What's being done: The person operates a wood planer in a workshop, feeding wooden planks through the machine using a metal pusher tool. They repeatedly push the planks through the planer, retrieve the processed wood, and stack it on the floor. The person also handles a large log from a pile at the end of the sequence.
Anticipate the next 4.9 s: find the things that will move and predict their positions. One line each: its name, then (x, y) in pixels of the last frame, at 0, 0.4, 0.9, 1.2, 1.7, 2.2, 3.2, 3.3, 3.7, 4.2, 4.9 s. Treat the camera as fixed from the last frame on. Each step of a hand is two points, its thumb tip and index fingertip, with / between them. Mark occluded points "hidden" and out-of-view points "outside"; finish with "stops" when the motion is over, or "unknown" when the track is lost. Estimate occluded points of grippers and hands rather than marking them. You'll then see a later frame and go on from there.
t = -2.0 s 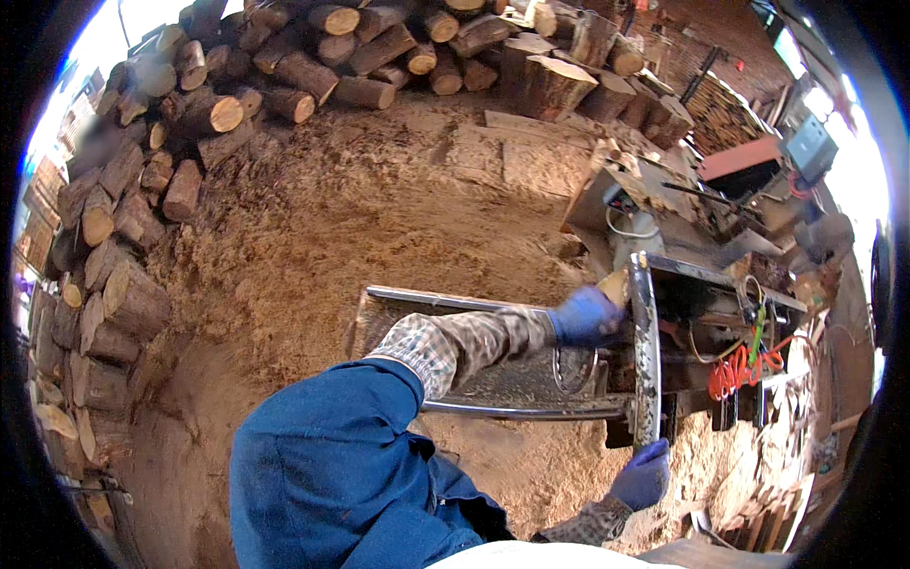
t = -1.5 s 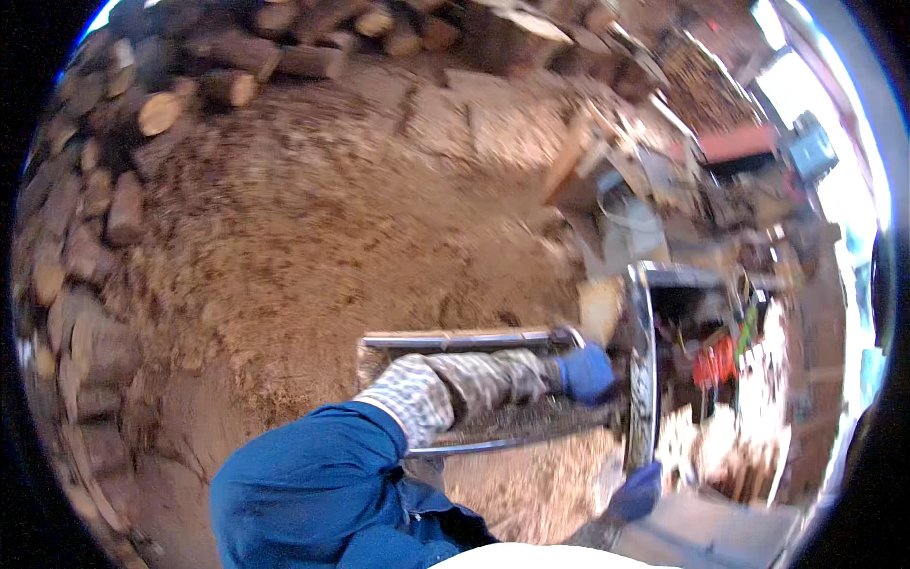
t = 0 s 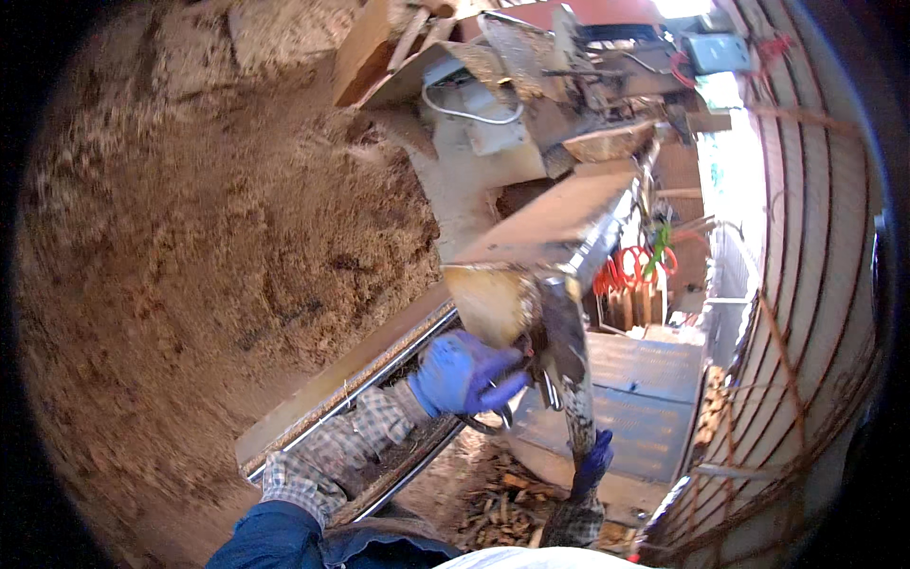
metal saw carriage: (576, 263) (574, 267) (577, 305) (589, 321) (613, 297) (589, 275) (581, 258) (583, 258) (600, 252) (624, 278) (654, 346)
chrome handwheel: (481, 401) (453, 377) (477, 392) (475, 370) (544, 352) (544, 352) (544, 352) (544, 352) (544, 352) (538, 341) (525, 373)
long dark metal lever: (583, 74) (583, 74) (583, 74) (583, 74) (583, 74) (583, 74) (561, 74) (564, 77) (574, 94) stops
sawn wood slab: (609, 142) (609, 142) (609, 142) (609, 142) (609, 142) (609, 142) (609, 142) (609, 142) (609, 142) (640, 177) (669, 214)
left hand: (519, 381)/(516, 363) (480, 335)/(464, 330) (515, 407)/(518, 395) (502, 412)/(507, 405) (472, 379)/(468, 372) (479, 119)/(472, 91) (494, 90)/(478, 73) (494, 98)/(481, 74) (532, 218)/(528, 200) (569, 381)/(561, 368) (554, 377)/(556, 369)
right hand: (608, 436)/(592, 430) (584, 424)/(589, 413) (587, 429)/(593, 420) (601, 420)/(605, 413) (609, 385)/(604, 385) (602, 386)/(593, 386) (608, 389)/(594, 393) (607, 389)/(593, 393) (612, 379)/(598, 382) (614, 371)/(599, 375) (609, 403)/(588, 407)

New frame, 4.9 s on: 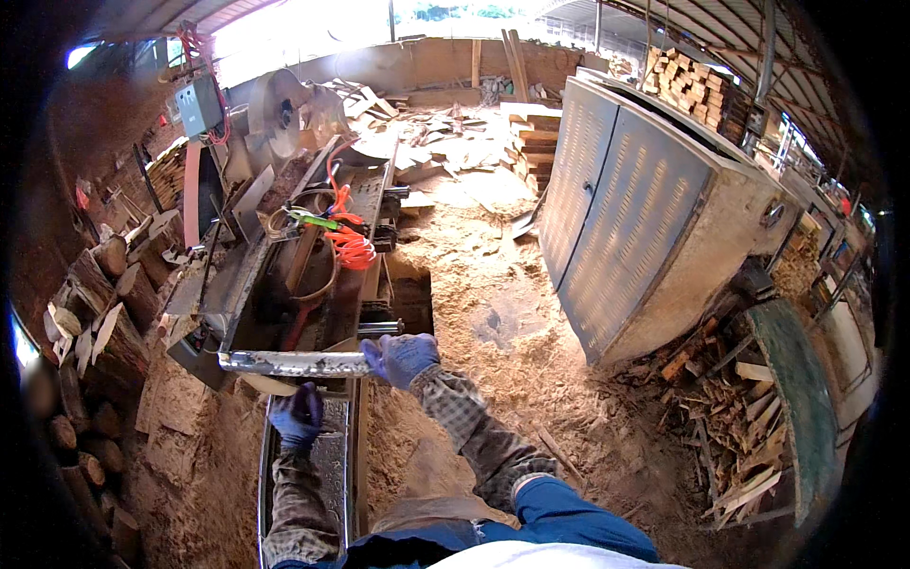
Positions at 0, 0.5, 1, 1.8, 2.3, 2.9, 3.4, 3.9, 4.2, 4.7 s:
metal saw carriage: (306, 284) (251, 323) (222, 350) (228, 353) (238, 346) (262, 331) (275, 316) (297, 293) (299, 273) (318, 254)
chrome handwheel: (299, 415) (270, 456) (259, 458) (270, 461) (273, 447) (294, 417) (302, 389) (304, 353) (305, 334) (304, 316)
sawn wood slab: (291, 188) (255, 200) (233, 218) (231, 226) (235, 223) hidden hidden hidden hidden hidden
left hand: (312, 395)/(308, 390) (265, 429)/(254, 415) (267, 431)/(261, 438) (242, 419)/(245, 418) (250, 406)/(255, 408) (270, 379)/(275, 379) (283, 351)/(282, 350) (287, 315)/(284, 313) (286, 295)/(283, 294) (273, 274)/(268, 265)
right hand: (365, 348)/(391, 360) (314, 396)/(337, 396) (306, 401)/(324, 400) (315, 396)/(331, 393) (330, 378)/(344, 373) (341, 346)/(358, 345) (343, 319)/(364, 315) (343, 283)/(361, 281) (343, 262)/(359, 260) (345, 236)/(362, 233)

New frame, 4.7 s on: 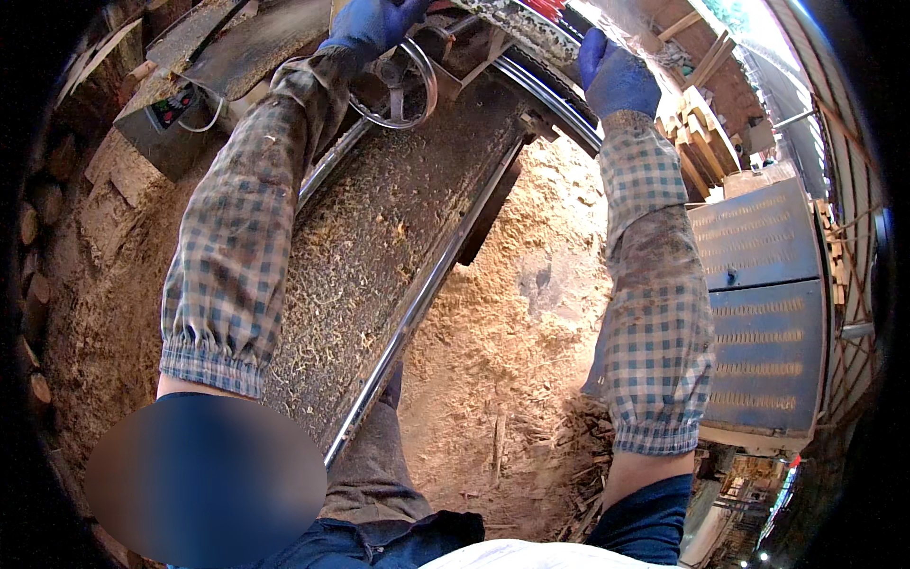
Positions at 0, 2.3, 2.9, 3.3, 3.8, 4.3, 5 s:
metal saw carriage: (505, 17) (520, 8) (537, 22) (465, 124) (177, 329) (138, 193) (366, 92)
chrome handwheel: (394, 84) (450, 148) (353, 193) (287, 284) (219, 369) (252, 385) (280, 428)
left hand: outside (504, 165)/(497, 162) (445, 247)/(433, 246) (400, 356)/(375, 353) (258, 438)/(240, 442) (112, 371)/(137, 360) (114, 440)/(120, 413)
right hand: (593, 33)/(602, 58) (625, 107)/(630, 132) (637, 178)/(633, 214) (567, 341)/(576, 355) (423, 530)/(449, 513) (378, 545)/(391, 509) (525, 509)/(570, 494)

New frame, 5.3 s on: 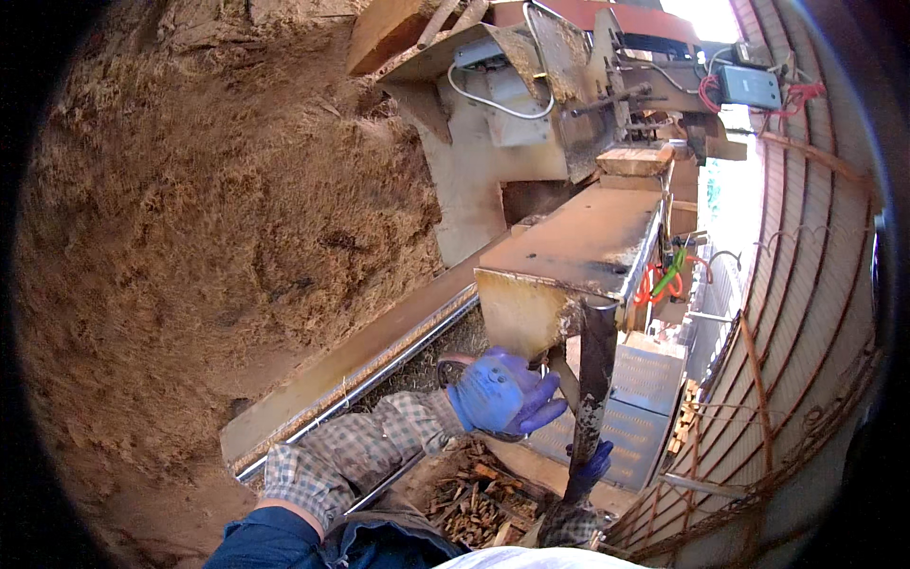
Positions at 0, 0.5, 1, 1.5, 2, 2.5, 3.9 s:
metal saw carriage: (597, 256) (595, 257) (608, 265) (627, 250) (635, 233) (640, 224) (650, 217)
chrome handwheel: (476, 391) (507, 402) (575, 183) stops
sawn wood slab: (634, 161) (656, 185) (683, 208) hidden hidden hidden hidden
left hand: (550, 409)/(549, 387) (547, 365)/(552, 344) (390, 352)/(364, 324) (385, 351)/(360, 319) (384, 352)/(363, 326) (381, 355)/(358, 330) (413, 326)/(383, 299)
right hand: (609, 445)/(589, 436) (600, 425)/(595, 412) (610, 385)/(595, 386) (623, 352)/(609, 357) (636, 330)/(621, 335) (643, 313)/(632, 316) (657, 287)/(646, 290)

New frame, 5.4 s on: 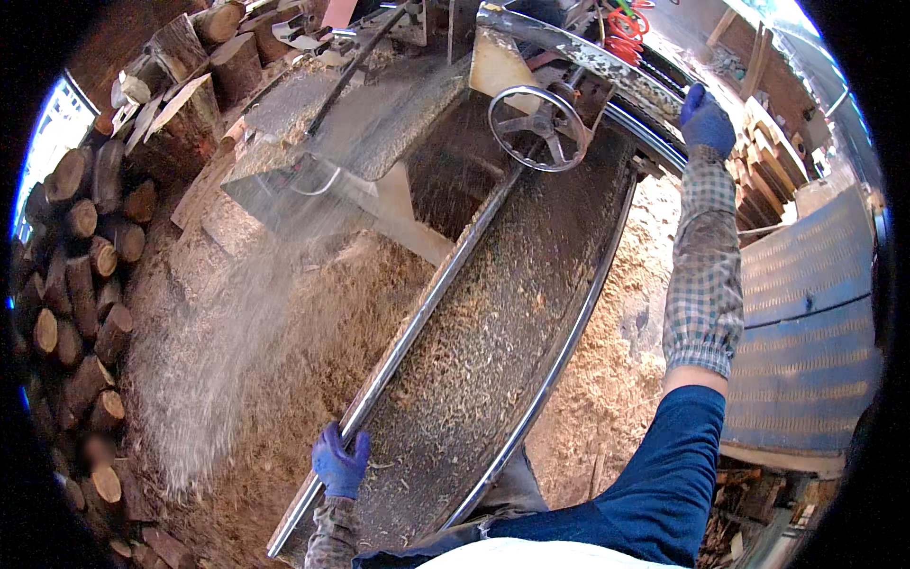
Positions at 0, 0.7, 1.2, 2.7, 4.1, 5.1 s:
metal saw carriage: (569, 40) (577, 30) (575, 31) (438, 147) (412, 357) (454, 385)
sawn wood slab: hidden hidden hidden hidden (411, 126) (468, 86)
left hand: (364, 435)/(338, 425) (355, 441)/(331, 430) (366, 430)/(341, 421) (302, 518)/(283, 510) (215, 511)/(221, 500) (217, 342)/(232, 335)
right hand: (694, 82)/(697, 102) (667, 57)/(674, 74) (675, 71)/(683, 95) (516, 429)/(546, 408) outside outside

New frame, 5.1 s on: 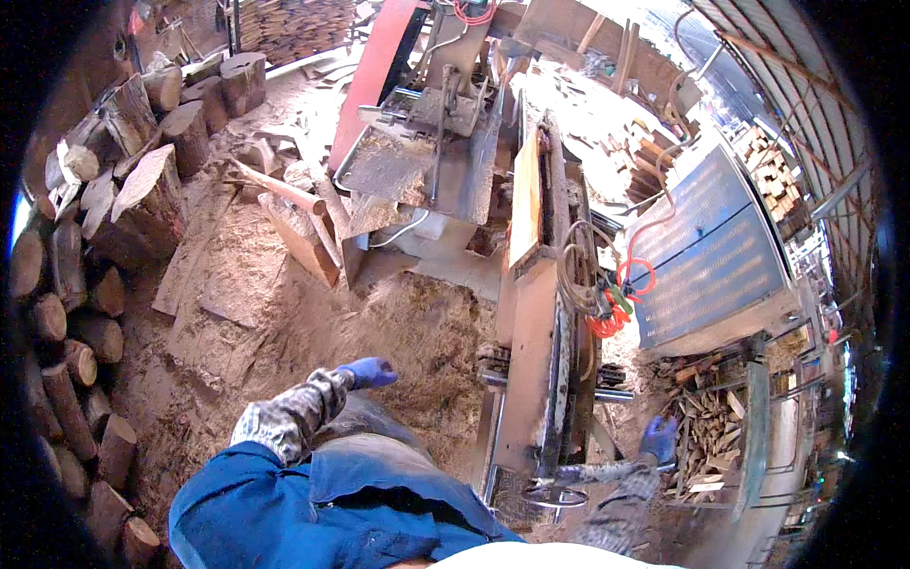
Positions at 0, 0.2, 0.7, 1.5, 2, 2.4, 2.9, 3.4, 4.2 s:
metal saw carriage: (555, 327) (555, 327) (548, 308) (575, 310) (562, 214) stops
long dark metal lever: (441, 135) (441, 135) (433, 124) (387, 92) (367, 104) stops
sawn wood slab: (528, 196) (528, 196) (528, 196) (555, 216) (579, 219) stops
long wooden pole: (277, 189) (277, 189) (277, 189) (277, 189) (277, 189) (272, 194) (286, 200) (338, 293) (389, 287)
left hand: (397, 377)/(390, 373) (417, 302)/(412, 303) (432, 191)/(430, 201) (353, 125)/(354, 141) (305, 162)/(313, 173) (262, 417)/(270, 431) (275, 359)/(283, 370) (308, 242)/(327, 256) (400, 362)/(401, 368)
right hand: (662, 418)/(673, 417) (599, 393)/(608, 387) (582, 371)/(590, 373) (614, 376)/(619, 383) (476, 267)/(490, 254) (303, 224)/(306, 203) (317, 230)/(329, 220) (452, 431)/(457, 427) (401, 489)/(396, 488)

